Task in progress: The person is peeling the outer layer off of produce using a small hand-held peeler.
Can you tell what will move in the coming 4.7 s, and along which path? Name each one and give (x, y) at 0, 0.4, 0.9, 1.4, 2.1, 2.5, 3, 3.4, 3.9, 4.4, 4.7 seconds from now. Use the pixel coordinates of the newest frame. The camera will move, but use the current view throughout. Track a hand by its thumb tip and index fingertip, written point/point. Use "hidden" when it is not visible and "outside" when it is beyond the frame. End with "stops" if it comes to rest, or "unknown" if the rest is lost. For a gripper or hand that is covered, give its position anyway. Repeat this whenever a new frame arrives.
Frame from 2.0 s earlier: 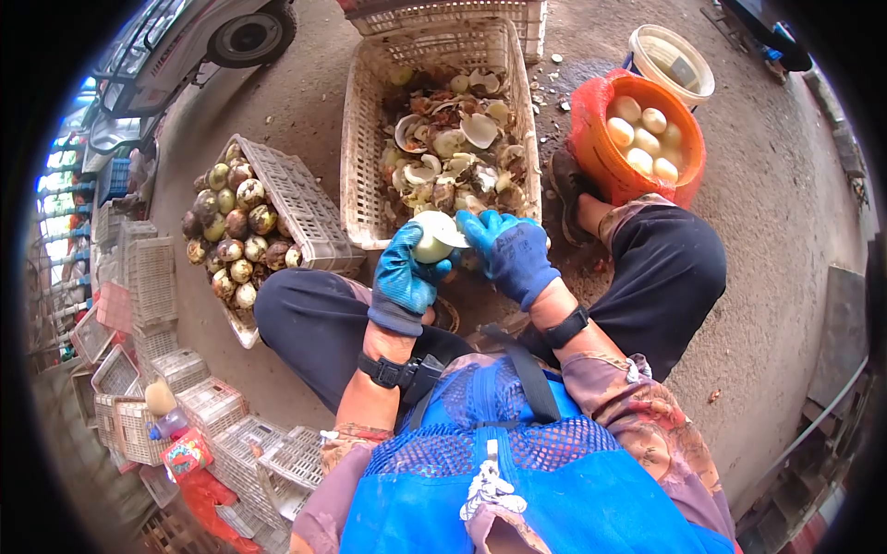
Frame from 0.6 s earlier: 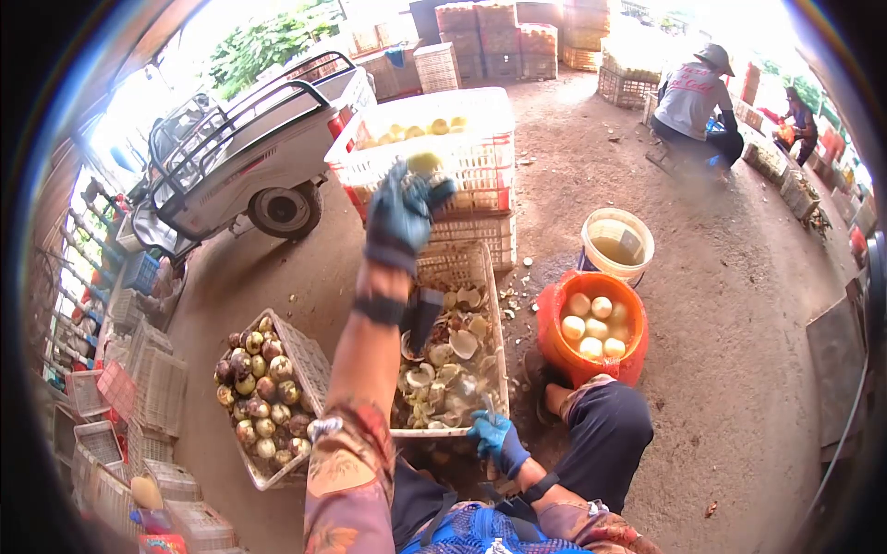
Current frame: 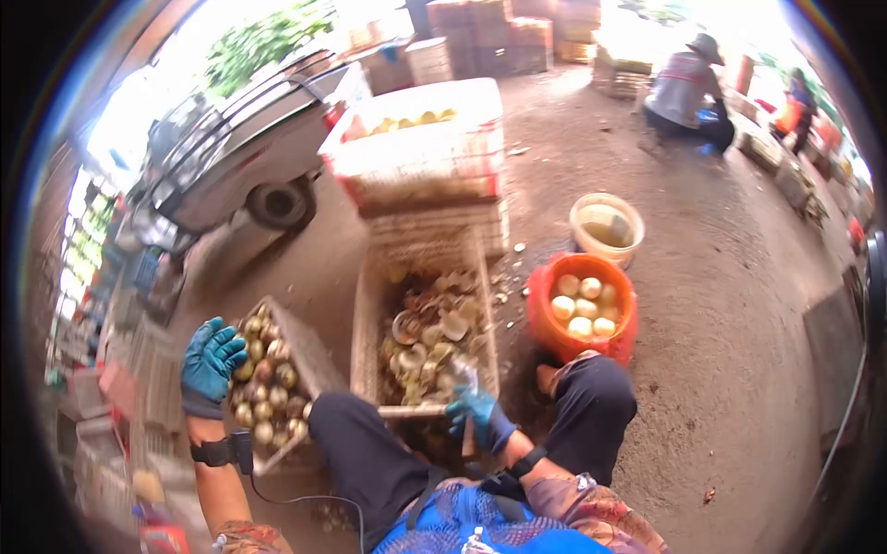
onion with reddish-brown skin: (256, 392) (256, 392) (256, 392) (251, 393) (347, 406) (387, 395) (394, 398) (393, 397) (399, 404) (404, 414) (405, 414)
small curved peeling knife: (468, 399) (453, 434) (446, 428) (445, 435) (372, 393) (409, 407) (416, 400) (416, 413) (421, 413) stops
left hand: (206, 331)/(222, 320) (248, 454)/(254, 450) (263, 404)/(242, 403) (261, 388)/(241, 385) (318, 406)/(340, 381) (360, 378)/(395, 372) (369, 380)/(398, 377) (369, 383)/(392, 379) (382, 385)/(402, 386) (390, 391)/(412, 396) (387, 394)/(408, 392)
right hand: (461, 390)/(454, 388) (449, 446)/(444, 437) (444, 441)/(444, 436) (447, 448)/(444, 442) (389, 421)/(376, 391) (422, 426)/(411, 392) (423, 414)/(419, 397) (430, 425)/(427, 407) (440, 424)/(432, 403) stops

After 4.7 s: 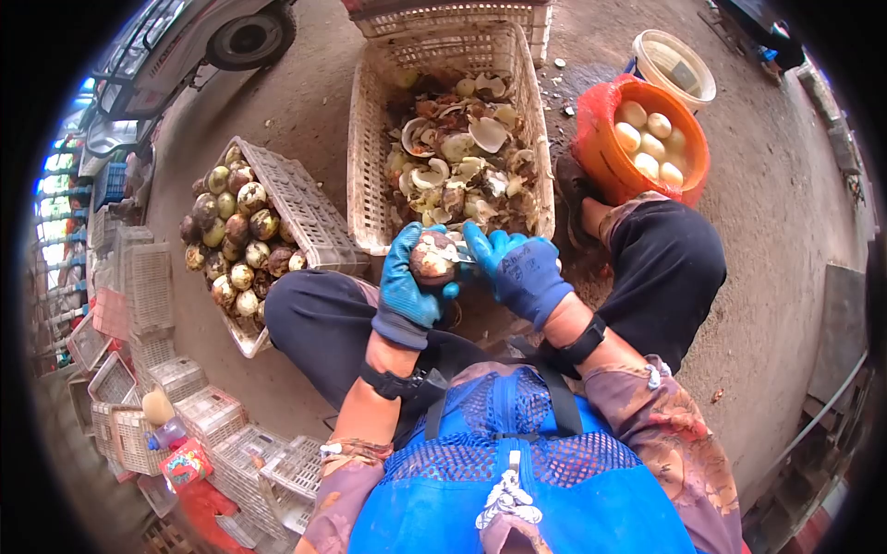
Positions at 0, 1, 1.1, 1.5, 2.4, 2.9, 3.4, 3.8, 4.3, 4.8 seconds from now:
onion with reddish-brown skin: (432, 258) (458, 233) (453, 232) (464, 239) (463, 213) (437, 223) (440, 230) (449, 227) (452, 229) (458, 229)
small curved peeling knife: (464, 258) (483, 221) (493, 210) (481, 209) (491, 205) (460, 241) (450, 245) (462, 234) (472, 213) (470, 232)
left hand: (405, 229)/(436, 225) (429, 209)/(458, 212) (427, 210)/(454, 211) (457, 226)/(466, 216) (429, 212)/(444, 187) (399, 209)/(431, 194) (409, 216)/(427, 203) (423, 213)/(441, 204) (431, 215)/(441, 203) (440, 218)/(449, 207)
right hand: (478, 273)/(471, 230) (476, 248)/(477, 210) (485, 230)/(475, 212) (479, 227)/(480, 218) (467, 236)/(475, 190) (476, 255)/(473, 211) (476, 260)/(474, 224) (478, 247)/(479, 232) (478, 241)/(482, 228) (489, 255)/(482, 208)

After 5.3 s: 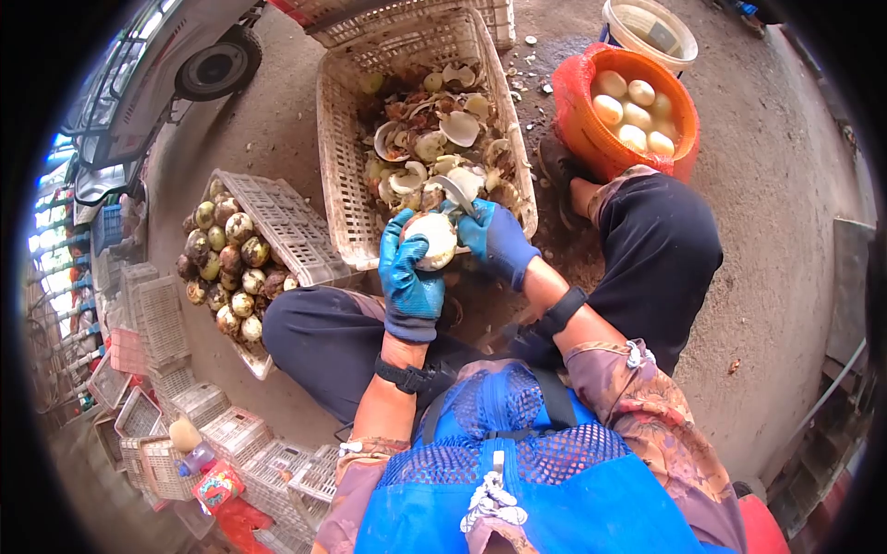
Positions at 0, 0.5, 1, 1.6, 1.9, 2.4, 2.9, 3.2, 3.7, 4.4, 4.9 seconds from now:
onion with reddish-brown skin: (428, 241) (407, 229) (420, 231) (432, 232) (440, 225) (417, 245) stops
small curved peeling knife: (460, 198) (449, 207) (468, 202) (473, 196) (477, 190) (447, 216) (447, 252) (445, 244) stops
left hand: (418, 242)/(409, 210) (404, 240)/(377, 196) (408, 235)/(406, 208) (442, 243)/(416, 211) (421, 243)/(412, 205) (389, 237)/(406, 225) (391, 238)/(407, 225) (392, 236)/(411, 223) (399, 236)/(424, 229) (396, 239)/(425, 232) (390, 241)/(423, 237)
right hand: (459, 224)/(456, 215) (436, 238)/(423, 232) (454, 231)/(441, 226) (453, 244)/(439, 213) (456, 233)/(446, 197) (444, 252)/(429, 210) (463, 264)/(451, 242) (459, 254)/(450, 237) (460, 257)/(444, 234) (455, 269)/(448, 243) (455, 262)/(446, 246)

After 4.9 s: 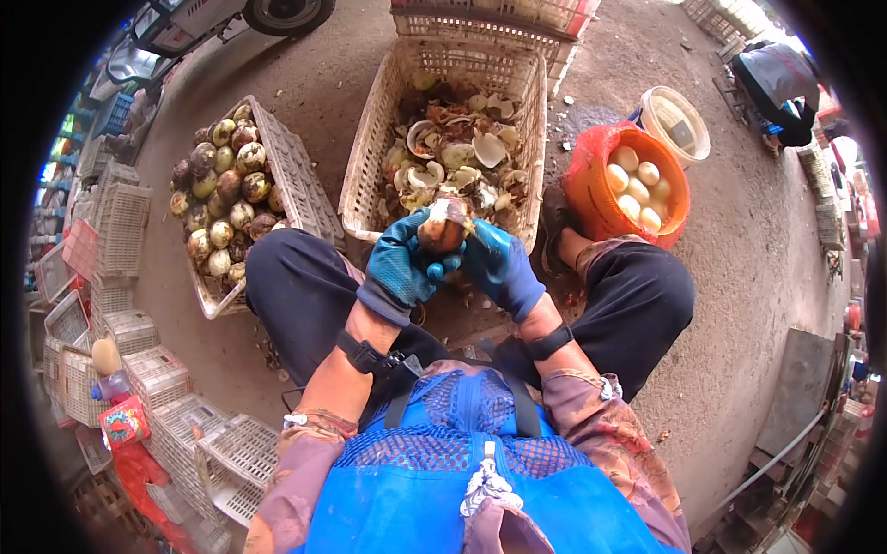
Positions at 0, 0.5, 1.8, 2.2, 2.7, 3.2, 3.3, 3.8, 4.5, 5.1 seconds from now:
small curved peeling knife: (470, 230) (478, 237) (476, 232) (478, 228) (481, 222) (488, 230) (480, 239) (470, 241) (492, 212) (478, 221)
left hand: (415, 212)/(447, 219) (409, 207)/(438, 212) (415, 214)/(430, 205) (412, 212)/(426, 200) (422, 219)/(434, 204) (423, 225)/(438, 211) (416, 222)/(434, 211) (416, 227)/(434, 219) (420, 230)/(441, 216) (429, 234)/(436, 213)
right hand: (467, 250)/(465, 234) (483, 246)/(474, 220) (495, 249)/(486, 205) (480, 242)/(476, 205) (476, 234)/(477, 212) (494, 240)/(488, 213) (492, 253)/(483, 220) (480, 252)/(476, 217) (477, 236)/(464, 230) (475, 253)/(467, 254)

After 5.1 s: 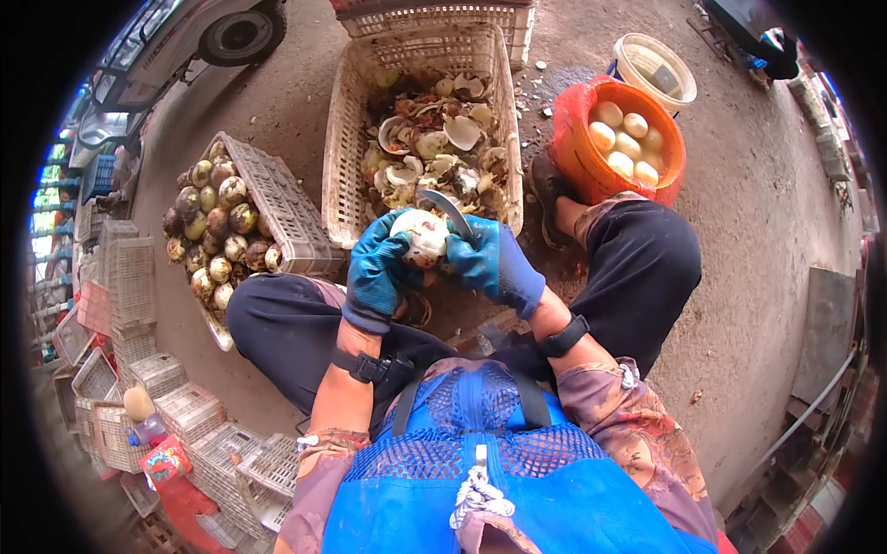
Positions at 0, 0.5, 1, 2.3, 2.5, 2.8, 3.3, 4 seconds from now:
onion with reddish-brown skin: (420, 238) (406, 234) (398, 235) (397, 237) (395, 243) (399, 244) (417, 240) (414, 249)
small curved peeling knife: (450, 212) (463, 199) (435, 238) (433, 245) (429, 254) (447, 212) (456, 205) (432, 230)
left hand: (402, 236)/(407, 211) (381, 228)/(407, 211) (378, 229)/(394, 210) (374, 225)/(390, 217) (375, 228)/(391, 223) (383, 233)/(395, 224) (396, 230)/(406, 213) (409, 238)/(413, 225)
right hand: (453, 245)/(446, 247) (472, 231)/(465, 215) (463, 253)/(438, 216) (456, 250)/(438, 220) (455, 257)/(427, 225) (467, 233)/(458, 207) (440, 230)/(427, 219) (438, 252)/(428, 229)

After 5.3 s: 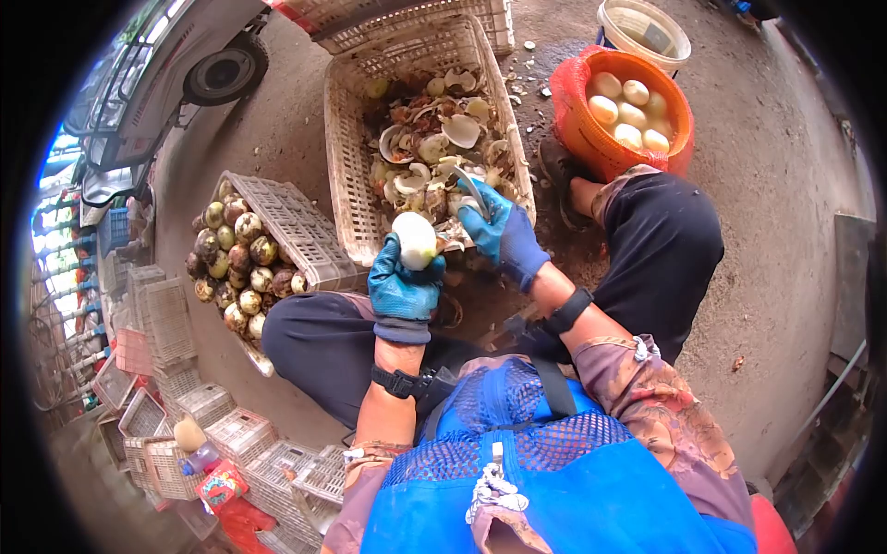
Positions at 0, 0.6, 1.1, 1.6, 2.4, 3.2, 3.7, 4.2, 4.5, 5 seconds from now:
onion with reddish-brown skin: (413, 241) (420, 233) (419, 231) (438, 217) (417, 241) (421, 231) (419, 233) (423, 231) (426, 230) (411, 240)
small curved peeling knife: (471, 191) (450, 227) (472, 191) (482, 187) (446, 242) (463, 189) (434, 238) (447, 200) (465, 194) (448, 237)
left hand: (388, 240)/(406, 225) (398, 234)/(411, 219) (397, 229)/(414, 217) (405, 224)/(416, 205) (401, 234)/(410, 222) (396, 222)/(422, 214) (392, 225)/(422, 219) (397, 221)/(431, 216) (398, 224)/(426, 215) (397, 239)/(406, 223)
right hand: (459, 211)/(458, 194) (446, 243)/(450, 235) (467, 210)/(468, 192) (457, 215)/(441, 189) (469, 259)/(451, 213) (471, 223)/(465, 190) (447, 258)/(441, 210) (458, 225)/(449, 188) (465, 219)/(453, 189) (474, 250)/(442, 212)

